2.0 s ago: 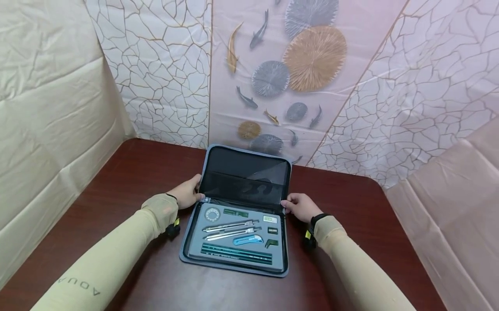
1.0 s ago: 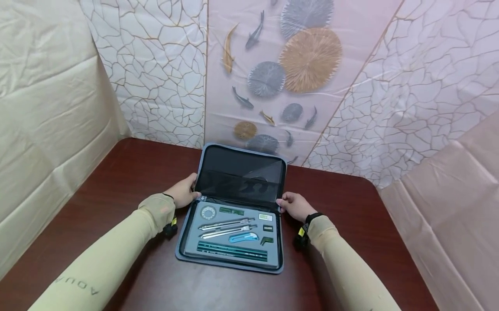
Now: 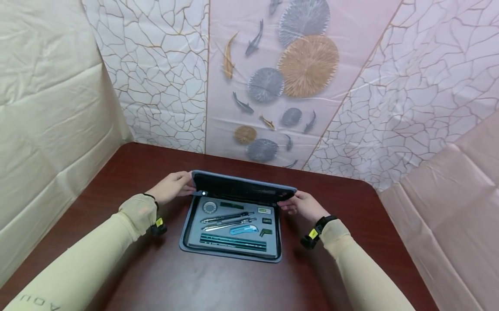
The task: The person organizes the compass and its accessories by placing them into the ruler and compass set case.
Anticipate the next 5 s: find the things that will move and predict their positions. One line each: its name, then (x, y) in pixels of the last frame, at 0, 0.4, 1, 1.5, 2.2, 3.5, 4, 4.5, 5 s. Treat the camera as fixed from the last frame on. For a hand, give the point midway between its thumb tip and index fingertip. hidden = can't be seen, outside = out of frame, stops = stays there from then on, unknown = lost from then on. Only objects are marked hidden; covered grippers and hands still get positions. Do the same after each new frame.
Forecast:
blue zippered compass set case: (235, 218) (235, 223) (235, 226) (235, 226) (235, 226) (235, 204) (236, 200) stops
left hand: (201, 177) (205, 193) (210, 203) (210, 203) (211, 203) (211, 180) stops
right hand: (289, 197) (286, 208) (286, 211) (285, 211) (285, 210) (287, 203) (285, 197) (288, 218) (285, 230)

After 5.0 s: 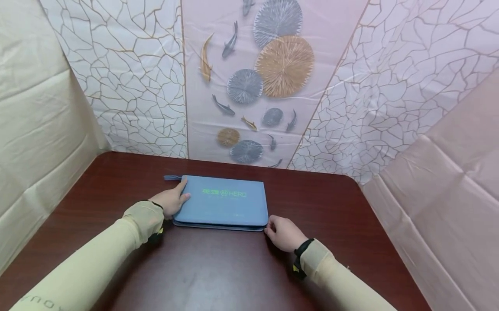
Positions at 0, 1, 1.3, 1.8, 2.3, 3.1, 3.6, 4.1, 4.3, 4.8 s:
left hand: (193, 186) (193, 198) (192, 198) (192, 198) (192, 197) (214, 210) (208, 210) (191, 207) (188, 206) (186, 208)
right hand: (272, 230) (250, 237) (233, 236) (216, 234) (226, 227) (259, 195) stops

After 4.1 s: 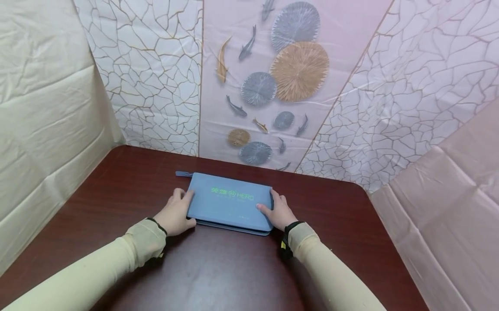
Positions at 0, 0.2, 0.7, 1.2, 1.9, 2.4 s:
left hand: (200, 204) (197, 202) (195, 205) (190, 206) (182, 213) (191, 185)

